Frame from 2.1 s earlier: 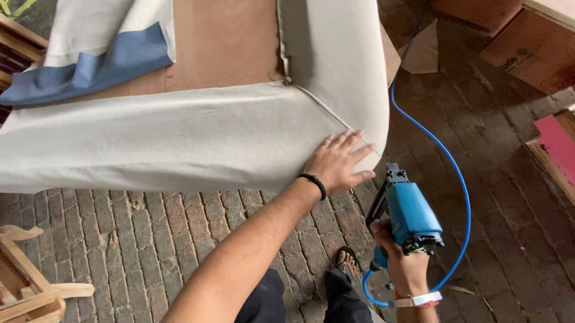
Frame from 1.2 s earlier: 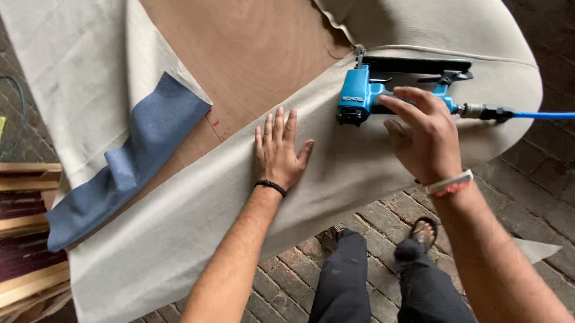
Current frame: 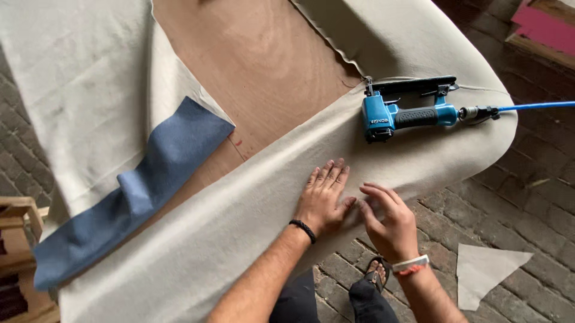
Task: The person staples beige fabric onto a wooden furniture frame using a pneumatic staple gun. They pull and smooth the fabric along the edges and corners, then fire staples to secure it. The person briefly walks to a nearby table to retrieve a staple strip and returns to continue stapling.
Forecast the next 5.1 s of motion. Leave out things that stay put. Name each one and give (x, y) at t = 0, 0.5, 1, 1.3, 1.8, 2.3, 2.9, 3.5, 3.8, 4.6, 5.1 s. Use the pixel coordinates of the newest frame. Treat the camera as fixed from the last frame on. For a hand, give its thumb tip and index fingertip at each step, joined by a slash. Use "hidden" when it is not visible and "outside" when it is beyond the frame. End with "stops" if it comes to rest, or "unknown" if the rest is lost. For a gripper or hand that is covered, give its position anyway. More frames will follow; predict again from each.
blue pneumatic staple gun: (404, 109) (404, 109) (393, 93) (365, 91) (288, 38) (194, 60) (194, 60) (194, 60) (193, 67) (224, 134) (205, 86)
beige upholstery fabric: (274, 197) (274, 197) (274, 197) (274, 197) (274, 197) (274, 197) (230, 216) stops
left hand: (353, 198)/(345, 165) (327, 196)/(321, 162) (316, 172)/(295, 144) (341, 144)/(296, 140) (314, 119)/(278, 139) (254, 144)/(235, 167) (240, 161)/(220, 181) (235, 147)/(214, 172) (238, 142)/(217, 169) (240, 138)/(219, 165) (243, 133)/(218, 161)
right hand: (363, 205)/(366, 189) (330, 174)/(347, 139) (392, 131)/(388, 108) (386, 115)/(371, 94) (306, 29)/(283, 33) (242, 91)/(220, 90) (211, 171)/(215, 162) (204, 126)/(194, 121) (216, 66)/(177, 65) (231, 113)/(226, 111) (253, 102)/(236, 103)

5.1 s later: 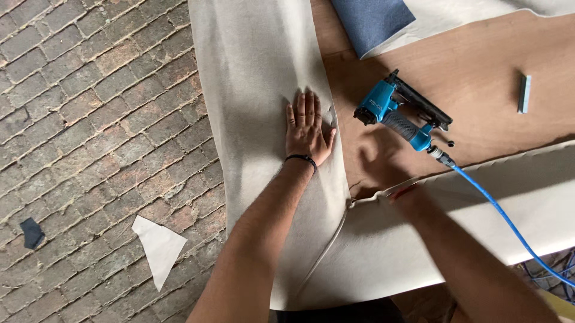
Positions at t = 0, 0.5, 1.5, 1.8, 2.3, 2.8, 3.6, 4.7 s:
blue pneumatic staple gun: (398, 111) (398, 111) (385, 98) (338, 130) (346, 169) (350, 194) (391, 130) (428, 72)
beige upholstery fabric: (265, 90) (266, 94) (270, 107) (270, 107) (270, 107) (270, 107) (270, 107) (262, 72)
left hand: (333, 129)/(316, 95) (324, 142)/(308, 115) (339, 172)/(319, 144) (340, 171)/(319, 142) (350, 183)/(320, 148) (343, 205)/(330, 179) (322, 172)/(301, 142) (304, 30)/(280, 3)
right hand: (361, 151)/(367, 134) (334, 160)/(343, 158) (385, 124)/(396, 95) (352, 146)/(360, 137) (357, 187)/(373, 180) (371, 209)/(376, 204) (394, 151)/(405, 124) outside

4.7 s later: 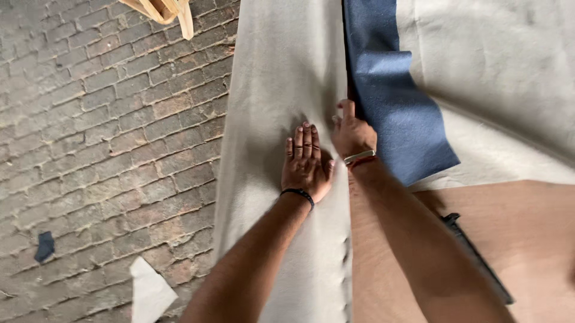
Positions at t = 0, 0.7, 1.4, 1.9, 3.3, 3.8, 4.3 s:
blue pneumatic staple gun: (467, 251) (444, 260) (354, 139) (356, 158) (371, 265) (366, 266) (352, 277)
beige upholstery fabric: (283, 179) (283, 198) stops
left hand: (331, 159)/(312, 129) (336, 162)/(320, 130) (339, 164)/(321, 130) (338, 203)/(319, 168) (339, 208)/(324, 173) outside/(288, 298) outside/(257, 275)
right hand: (334, 124)/(342, 108) (422, 285)/(460, 259) (362, 156)/(377, 157) (362, 175)/(373, 183) (376, 277)/(383, 272) (366, 277)/(370, 264) (339, 296)/(358, 276)

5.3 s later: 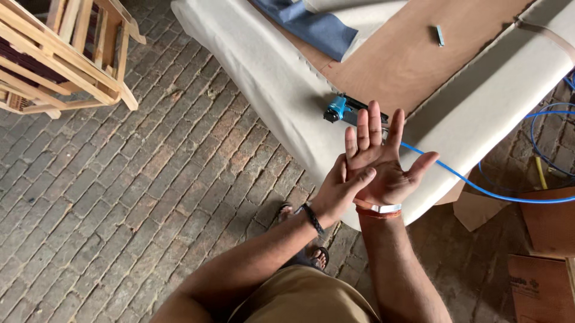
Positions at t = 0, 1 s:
left hand: (371, 171)/(365, 154) (249, 81)/(258, 90)
right hand: (439, 152)/(400, 108) (267, 58)/(260, 34)

